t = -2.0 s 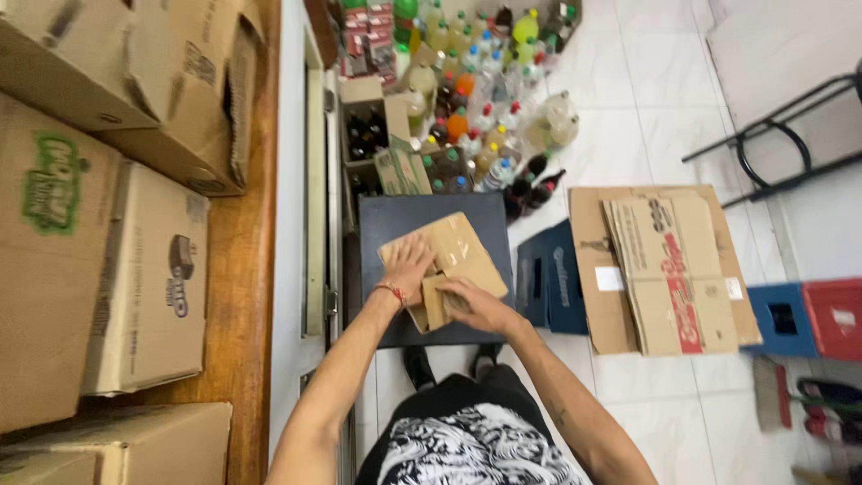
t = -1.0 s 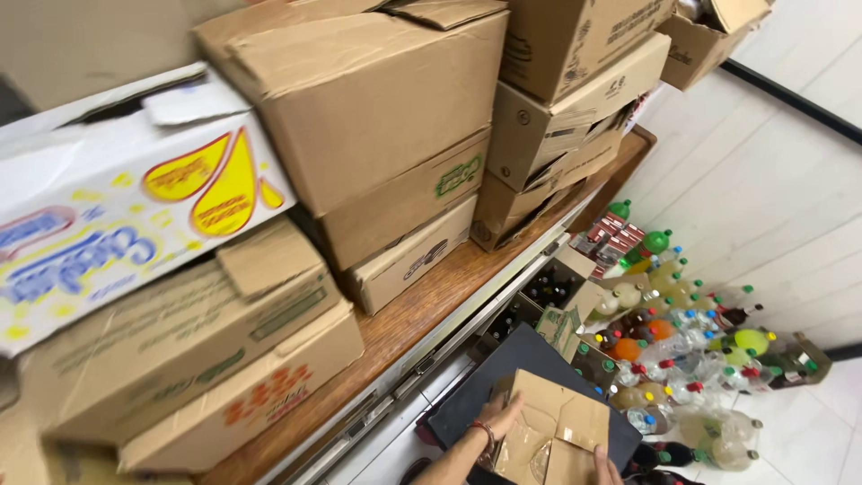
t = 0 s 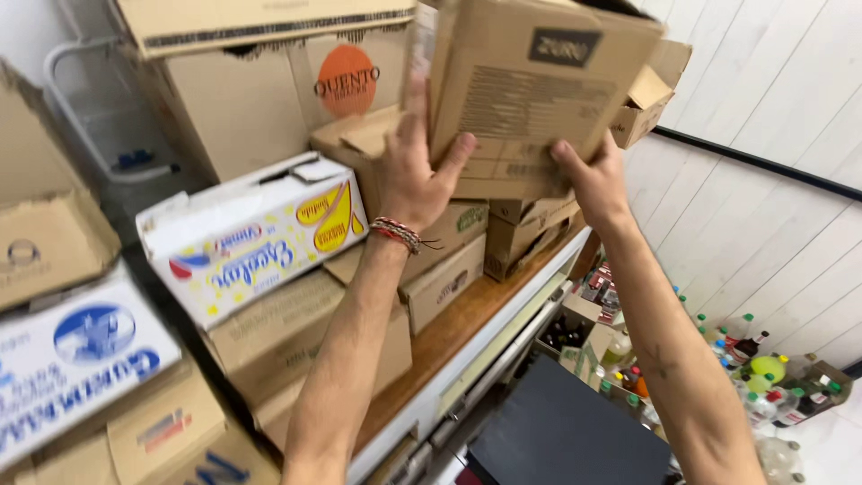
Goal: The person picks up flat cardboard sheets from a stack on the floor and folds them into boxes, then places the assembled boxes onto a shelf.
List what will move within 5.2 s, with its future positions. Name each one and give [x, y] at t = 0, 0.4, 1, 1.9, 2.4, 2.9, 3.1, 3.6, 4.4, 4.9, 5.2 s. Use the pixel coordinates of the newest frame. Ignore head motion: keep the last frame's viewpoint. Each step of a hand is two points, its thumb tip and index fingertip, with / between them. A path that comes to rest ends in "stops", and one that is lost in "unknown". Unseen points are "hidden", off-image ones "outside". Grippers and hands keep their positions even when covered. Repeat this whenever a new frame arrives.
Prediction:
brown ZURU cardboard box: [532, 94] [437, 54] [437, 46] [416, 61] hidden hidden hidden hidden hidden hidden hidden
cardboard box with red Triple label: outside outside outside outside outside outside outside outside [596, 453] [582, 471] [583, 479]
left hand: [471, 134]/[423, 75] [420, 105]/[371, 64] [431, 128]/[393, 58] [430, 144]/[396, 103] [589, 413]/[593, 411] outside outside outside [536, 374]/[503, 374] [505, 425]/[492, 424] [502, 456]/[497, 437]
right hand: [547, 144]/[568, 121] [484, 92]/[507, 56] [500, 92]/[518, 68] [471, 181]/[490, 144] outside outside outside outside outside outside outside

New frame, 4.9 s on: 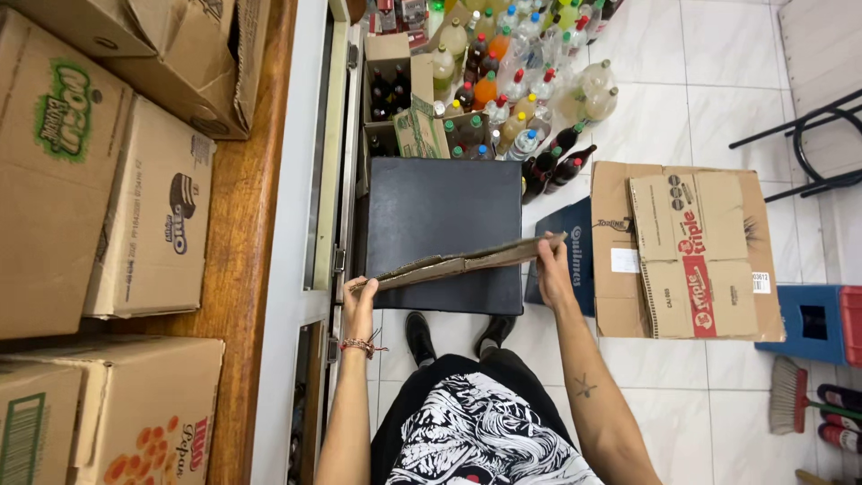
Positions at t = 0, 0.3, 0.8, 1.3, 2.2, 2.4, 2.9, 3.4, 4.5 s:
cardboard box with red Triple label: [458, 264] [462, 269] [453, 251] [452, 220] [464, 238] [470, 244] [480, 234] [474, 237] [464, 247]
left hand: [375, 279]/[366, 279] [392, 300]/[379, 283] [403, 262]/[396, 262] [404, 278]/[402, 270] [413, 271]/[396, 245] [431, 276]/[410, 246] [488, 255]/[453, 222] [476, 245]/[470, 210] [445, 229]/[444, 218]
right hand: [538, 234]/[546, 229] [524, 234]/[550, 228] [435, 294]/[452, 216] [456, 275]/[452, 205] [454, 264]/[474, 218] [454, 272]/[469, 253] [513, 243]/[531, 209] [494, 271]/[494, 244] [455, 274]/[461, 264]

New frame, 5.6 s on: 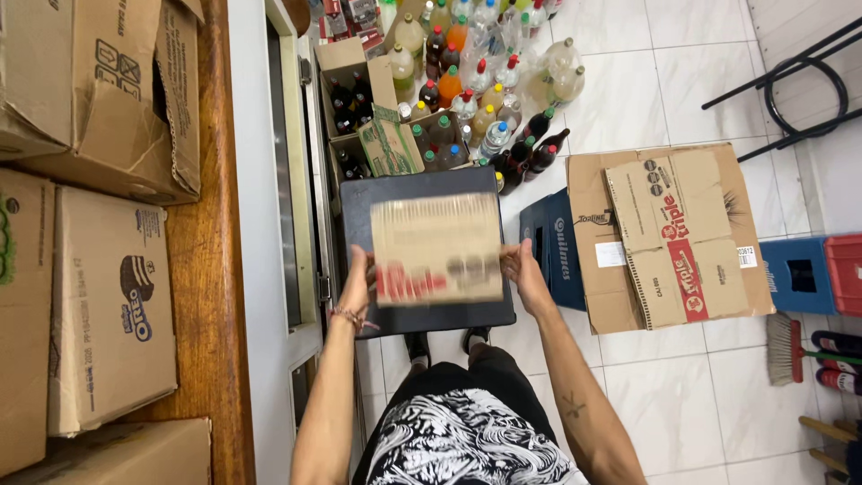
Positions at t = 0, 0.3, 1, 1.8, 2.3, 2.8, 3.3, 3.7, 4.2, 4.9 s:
cardboard box with red Triple label: [436, 249] [440, 253] [426, 261] [427, 260] [430, 266] [427, 262] [438, 271] [440, 272] [447, 278] [465, 249]
left hand: [355, 242]/[390, 251] [426, 309]/[384, 252] [439, 282]/[420, 280] [398, 287]/[371, 258] [444, 273]/[436, 230] [430, 240]/[429, 233] [443, 264]/[440, 248] [419, 289]/[427, 255] [425, 272]/[434, 241] [372, 244]/[405, 260]
right hand: [527, 236]/[491, 250] [476, 262]/[488, 262] [464, 264]/[476, 227] [476, 245]/[465, 250] [464, 278]/[472, 245] [462, 292]/[453, 271] [447, 299]/[436, 278] [444, 293]/[439, 288] [464, 299]/[456, 294] [556, 244]/[522, 256]

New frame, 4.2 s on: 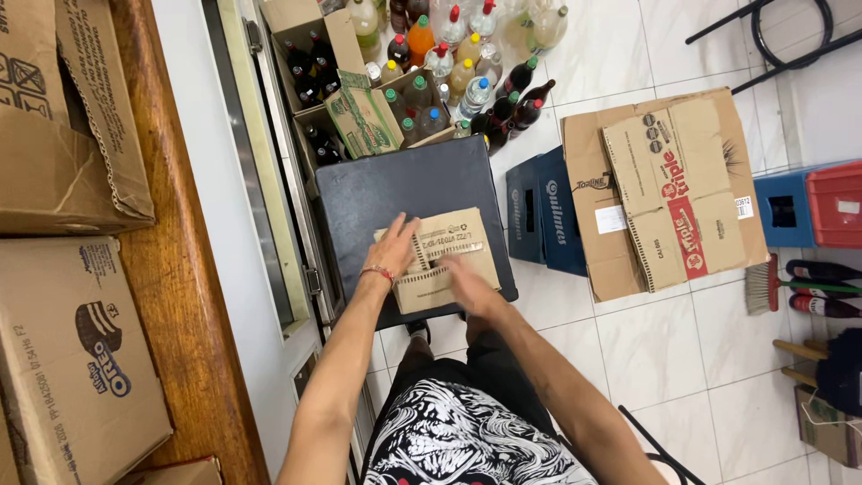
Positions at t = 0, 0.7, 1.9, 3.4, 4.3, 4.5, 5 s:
cardboard box with red Triple label: [436, 260] [454, 231] outside hidden hidden hidden hidden
cardboard box with red Triple label: [673, 194] [673, 194] [673, 194] [673, 194] [663, 208] [672, 213] [554, 250]
left hand: [412, 256]/[419, 221] [351, 237]/[390, 246] outside outside [551, 331]/[547, 329] [552, 322]/[550, 321] [449, 186]/[412, 177]
right hand: [456, 280]/[447, 275] [552, 217]/[516, 232] outside [291, 407]/[276, 382] [641, 271]/[633, 280] [653, 280]/[651, 284] [585, 298]/[586, 278]

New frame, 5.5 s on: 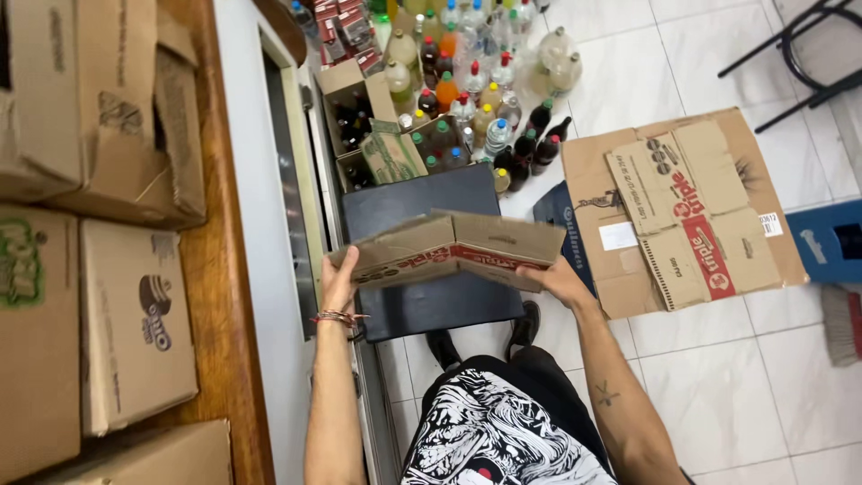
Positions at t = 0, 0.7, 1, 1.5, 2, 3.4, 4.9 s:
cardboard box with red Triple label: [448, 252] [437, 270] [455, 245] [421, 243] [392, 263] [377, 260] [409, 256]
left hand: [357, 244]/[346, 247] [372, 301]/[362, 282] [391, 315]/[380, 302] [389, 301]/[389, 294] [384, 298]/[392, 290] [380, 268]/[364, 250] [448, 249]/[440, 250]
right hand: [512, 268]/[521, 247] [506, 262]/[501, 243] [498, 251]/[498, 239] [478, 233]/[511, 195] [467, 228]/[484, 198] [445, 289]/[427, 242] [460, 275]/[453, 260]

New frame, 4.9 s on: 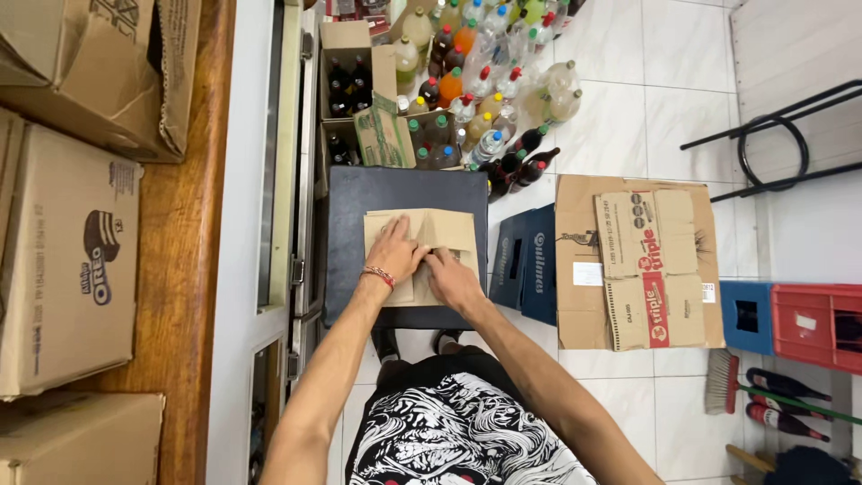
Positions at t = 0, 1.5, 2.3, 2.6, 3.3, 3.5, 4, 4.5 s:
cardboard box with red Triple label: [422, 257] [419, 259] [421, 259] [419, 261] [404, 266] [404, 265] [408, 270] [414, 275]
left hand: [427, 247]/[416, 246] [363, 221]/[366, 236] [378, 289]/[366, 279] [381, 296]/[356, 263] [430, 264]/[409, 235] [417, 243]/[400, 239] [419, 256]/[409, 248] [403, 281]/[402, 261]
right hand: [431, 275]/[427, 259] [484, 228]/[468, 231] [482, 251]/[479, 203] [467, 259]/[452, 251] [437, 291]/[432, 263] [447, 293]/[437, 268] [420, 293]/[413, 272] [411, 299]/[413, 289]

